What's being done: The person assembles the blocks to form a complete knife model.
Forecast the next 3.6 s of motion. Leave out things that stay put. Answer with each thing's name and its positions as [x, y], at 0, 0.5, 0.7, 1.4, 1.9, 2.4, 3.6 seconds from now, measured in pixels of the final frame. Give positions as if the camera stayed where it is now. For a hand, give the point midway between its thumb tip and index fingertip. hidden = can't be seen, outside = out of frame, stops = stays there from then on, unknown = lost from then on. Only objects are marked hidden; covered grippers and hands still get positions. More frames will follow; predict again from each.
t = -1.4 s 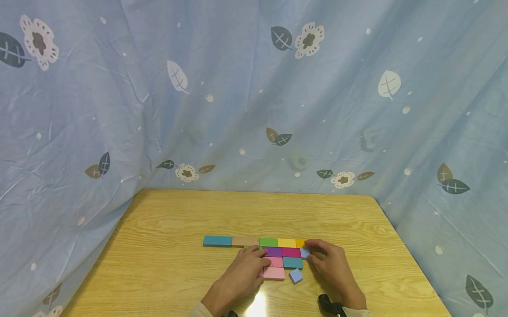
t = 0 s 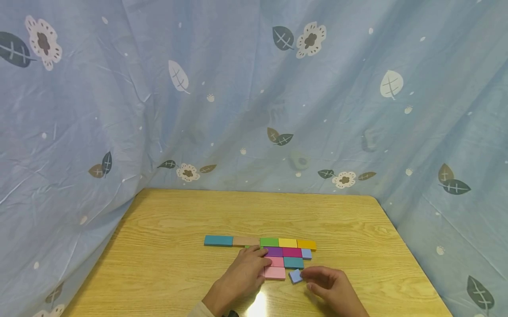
small light blue square block: [296, 276] [294, 278] [294, 277] [302, 273] [303, 268] [292, 273] [290, 273]
right hand: [306, 280] [300, 276] [297, 278] [305, 273] [306, 270] [294, 274] [292, 274]

